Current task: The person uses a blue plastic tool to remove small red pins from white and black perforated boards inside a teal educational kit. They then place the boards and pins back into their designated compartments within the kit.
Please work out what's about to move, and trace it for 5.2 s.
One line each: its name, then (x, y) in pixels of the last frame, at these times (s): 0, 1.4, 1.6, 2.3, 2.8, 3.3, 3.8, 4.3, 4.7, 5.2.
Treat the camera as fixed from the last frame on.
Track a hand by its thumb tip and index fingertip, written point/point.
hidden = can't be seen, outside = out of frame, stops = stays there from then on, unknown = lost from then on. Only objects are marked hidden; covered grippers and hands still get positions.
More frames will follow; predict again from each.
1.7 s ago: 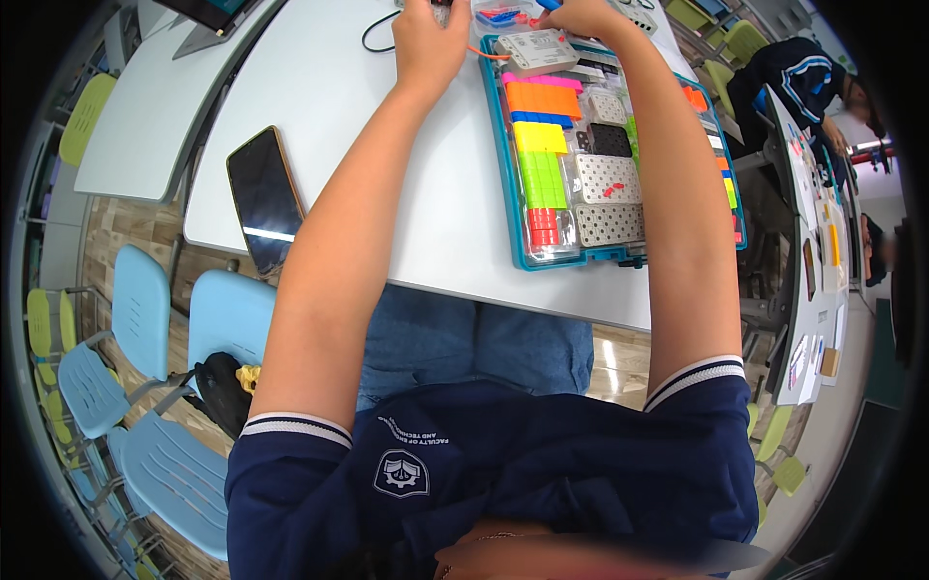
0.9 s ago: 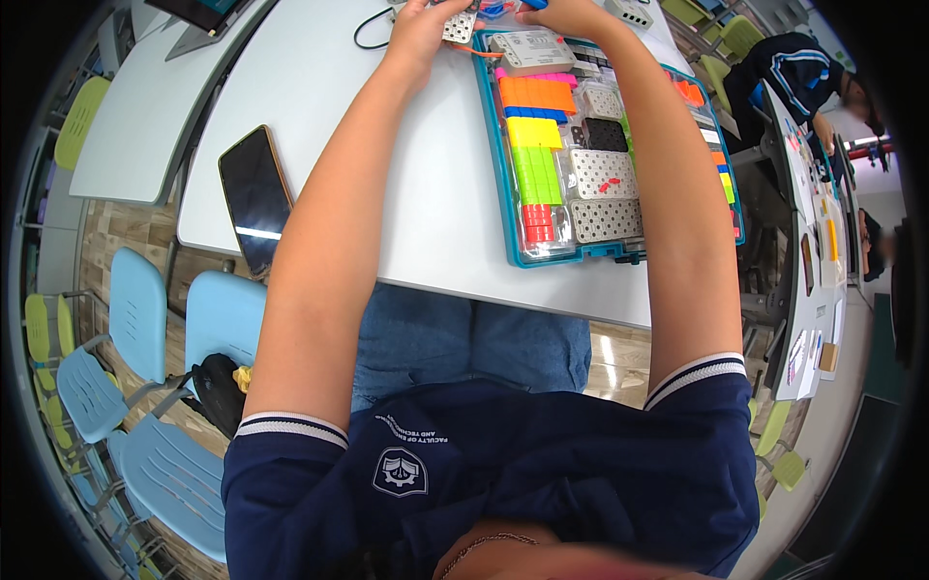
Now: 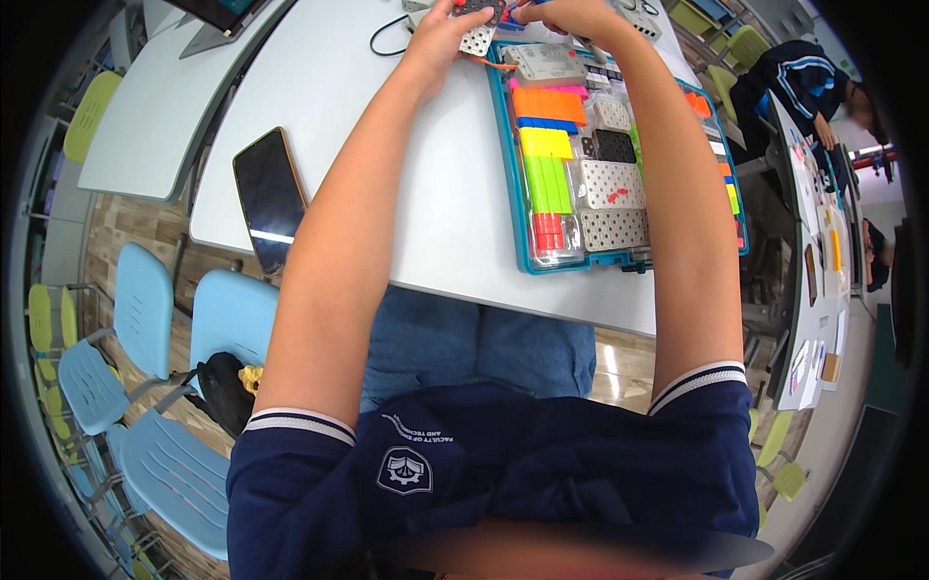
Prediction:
blue-handled pliers tool: (528, 4) (641, 82) (659, 81) (645, 83) (645, 81) (656, 84) (635, 83) (649, 84) (644, 82) (652, 86)
joined white and black perforated boards: (478, 26) (598, 59) (616, 65) (608, 71) (602, 74) (618, 68) (609, 52) (617, 50) (614, 49) (619, 55)
black smartphone: (270, 199) (270, 199) (270, 199) (233, 164) (235, 183) stops
left hand: (481, 10)/(473, 0) (557, 78)/(559, 31) (310, 119)/(240, 104) (250, 166)/(196, 141) (486, 106)/(472, 32) (631, 73)/(620, 54) (581, 73)/(584, 35) (586, 69)/(598, 39) (594, 75)/(600, 36) (593, 81)/(599, 39)
right hand: (518, 21)/(528, 13) (619, 74)/(634, 66) (642, 66)/(659, 77) (628, 66)/(647, 74) (632, 71)/(651, 75) (636, 67)/(652, 76) (601, 70)/(613, 62) (613, 70)/(623, 76) (611, 68)/(620, 74) (616, 76)/(625, 73)

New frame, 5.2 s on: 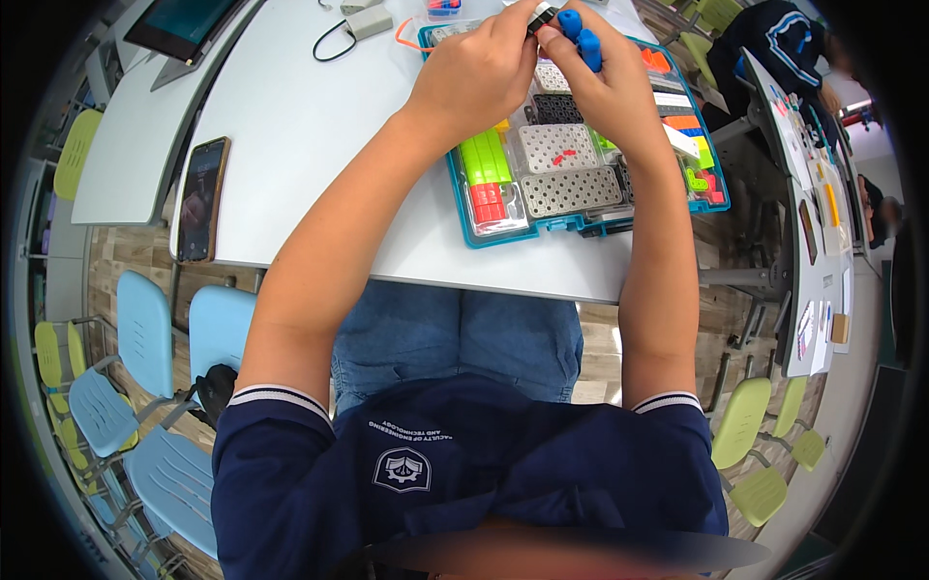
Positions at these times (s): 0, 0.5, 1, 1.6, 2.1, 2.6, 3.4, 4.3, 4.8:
blue-handled pliers tool: (582, 39) (586, 39) (602, 36) (541, 1) outside outside outside outside outside
joined white and black perforated boards: (543, 16) (544, 18) (451, 13) outside outside stops
left hand: (522, 47)/(520, 5) (524, 48)/(521, 5) outside (388, 15)/outside (413, 22)/(428, 4) (410, 21)/(430, 1) (424, 28)/(433, 4) (410, 26)/(430, 2) (412, 26)/outside
right hand: (540, 36)/(554, 32) (543, 33)/(557, 30) (550, 31)/(559, 42) (525, 9)/(538, 7) (484, 9)/(494, 0) (480, 8)/outside (480, 9)/outside outside outside

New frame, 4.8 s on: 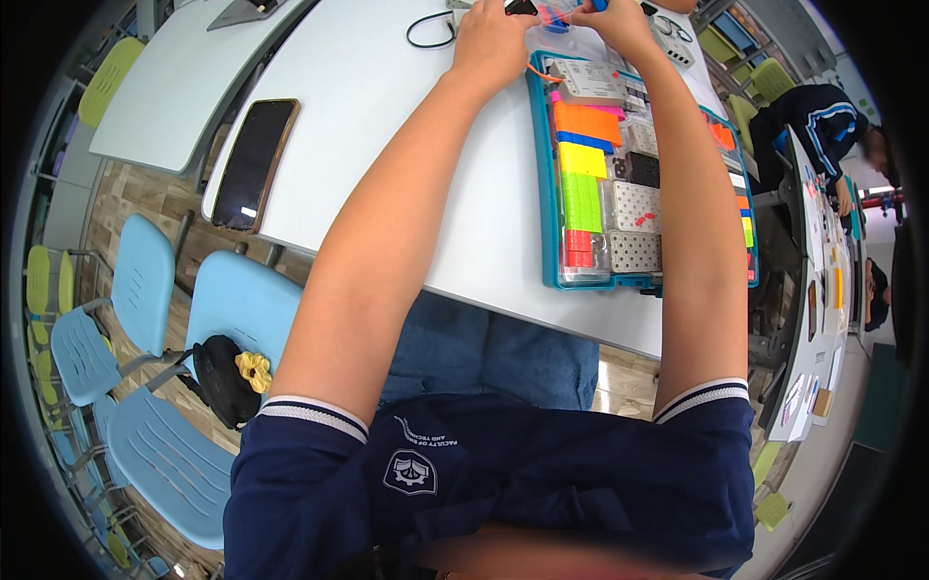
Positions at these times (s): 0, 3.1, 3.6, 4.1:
joined white and black perforated boards: (520, 7) (507, 5) (514, 7) (543, 2)
left hand: (507, 38)/(531, 16) (497, 22)/(526, 18) (503, 18)/(532, 15) outside

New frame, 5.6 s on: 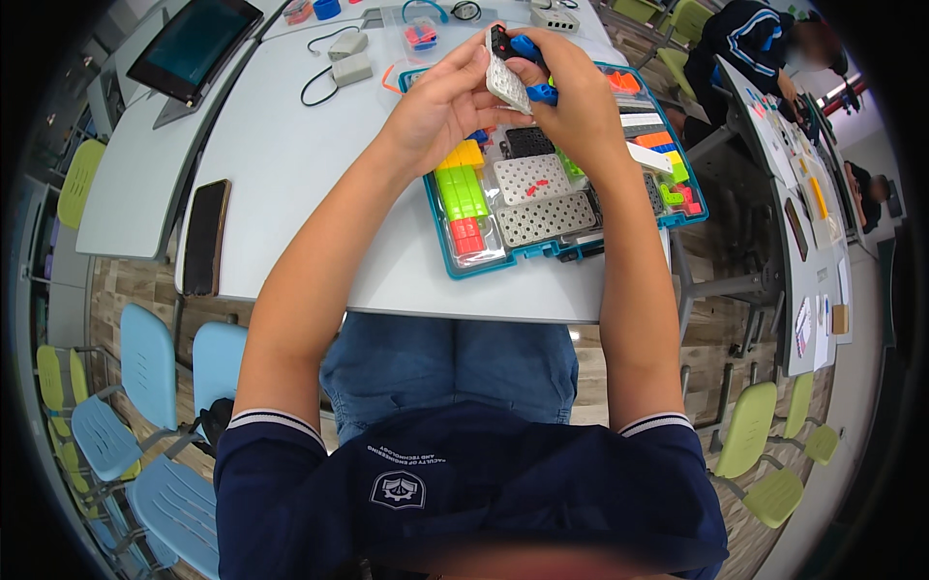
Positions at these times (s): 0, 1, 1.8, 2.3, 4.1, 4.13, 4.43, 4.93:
blue-handled pliers tool: (534, 70) (562, 61) (543, 79) (536, 71) (534, 77) (534, 77) (533, 74) (535, 82)
joined white and black perforated boards: (504, 70) (491, 44) (500, 55) (484, 51) (468, 52) (465, 50) (469, 44) (475, 48)
left hand: (479, 46)/(512, 33) (486, 51)/(482, 7) (479, 58)/(485, 31) (482, 66)/(473, 16) (453, 75)/(462, 21) (455, 75)/(457, 20) (474, 72)/(445, 16) (479, 76)/(453, 19)
right hand: (520, 76)/(516, 33) (513, 65)/(556, 12) (540, 97)/(550, 8) (521, 93)/(542, 14) (516, 98)/(543, 35) stops

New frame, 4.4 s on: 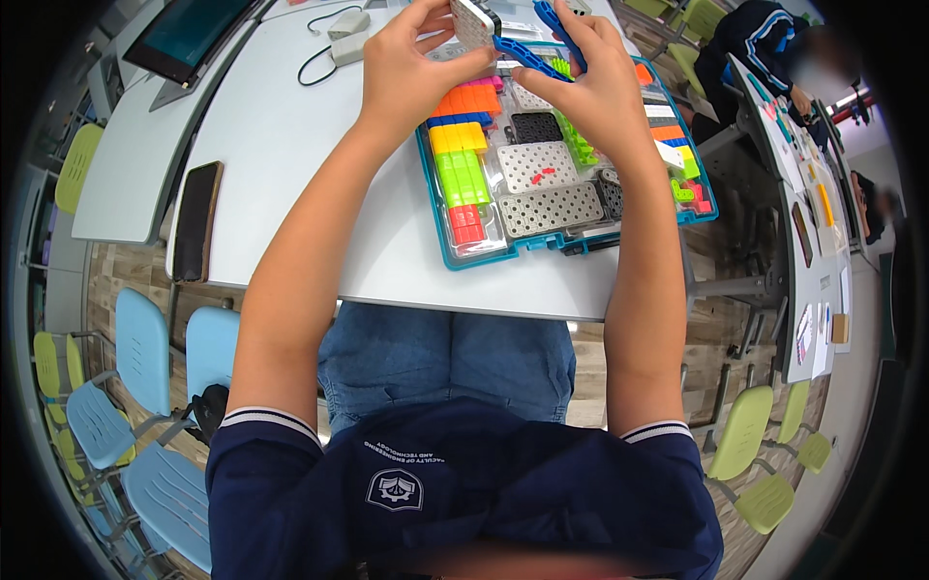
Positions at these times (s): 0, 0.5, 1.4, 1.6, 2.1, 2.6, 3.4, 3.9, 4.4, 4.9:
blue-handled pliers tool: (541, 57) (543, 65) (519, 59) (527, 61) (518, 61) (515, 64) (522, 66) (520, 67) (521, 64) (535, 52)
left hand: (480, 52)/outside (485, 56)/outside (469, 39)/outside (472, 47)/outside (470, 43)/outside (469, 44)/outside (440, 46)/(470, 4) (440, 43)/(476, 13) (442, 50)/(478, 12) (444, 44)/(476, 2)
right hand: (524, 76)/(556, 15) (519, 81)/(550, 18) (485, 71)/(552, 16) (502, 72)/(553, 11) (477, 74)/(549, 15) (480, 73)/(557, 21) (492, 79)/(547, 20) (475, 100)/(516, 69) (471, 89)/(526, 64) (480, 58)/(525, 42)

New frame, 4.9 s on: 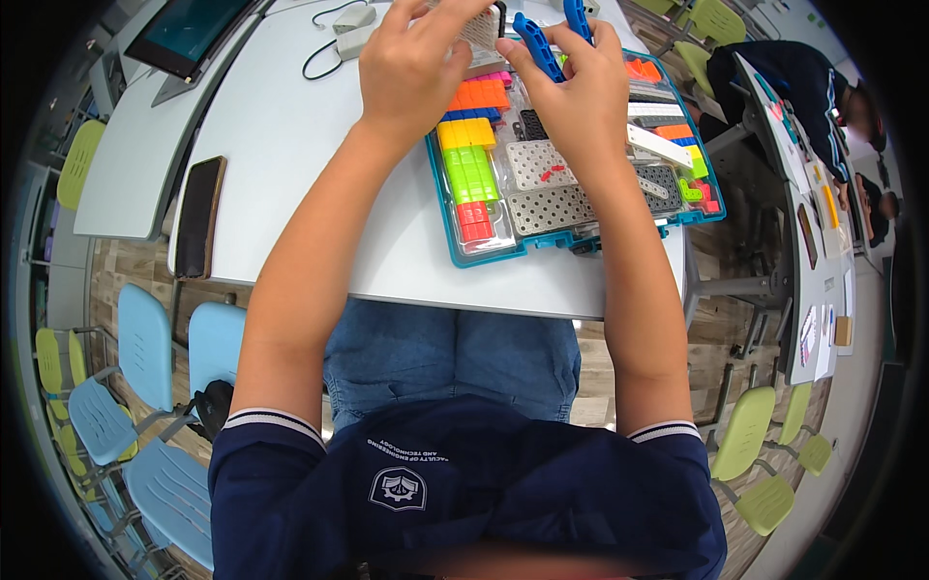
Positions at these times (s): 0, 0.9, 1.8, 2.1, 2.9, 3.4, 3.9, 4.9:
blue-handled pliers tool: (546, 49) (548, 50) (538, 61) (537, 61) (536, 56) (551, 87) (564, 85) (573, 51)
joined white and black perforated boards: (486, 26) (493, 14) (490, 14) (487, 13) (479, 9) (473, 10) (467, 9) (498, 33)
left hand: (453, 40)/outside (477, 13)/outside (498, 38)/outside (499, 36)/outside (475, 20)/outside (477, 25)/outside (467, 17)/outside (488, 46)/(486, 12)
right hand: (489, 54)/(534, 38) (505, 50)/(542, 16) (513, 71)/(552, 32) (507, 72)/(554, 40) (487, 71)/(553, 28) (520, 56)/(495, 56) (541, 38)/(520, 52) (509, 53)/(513, 27)

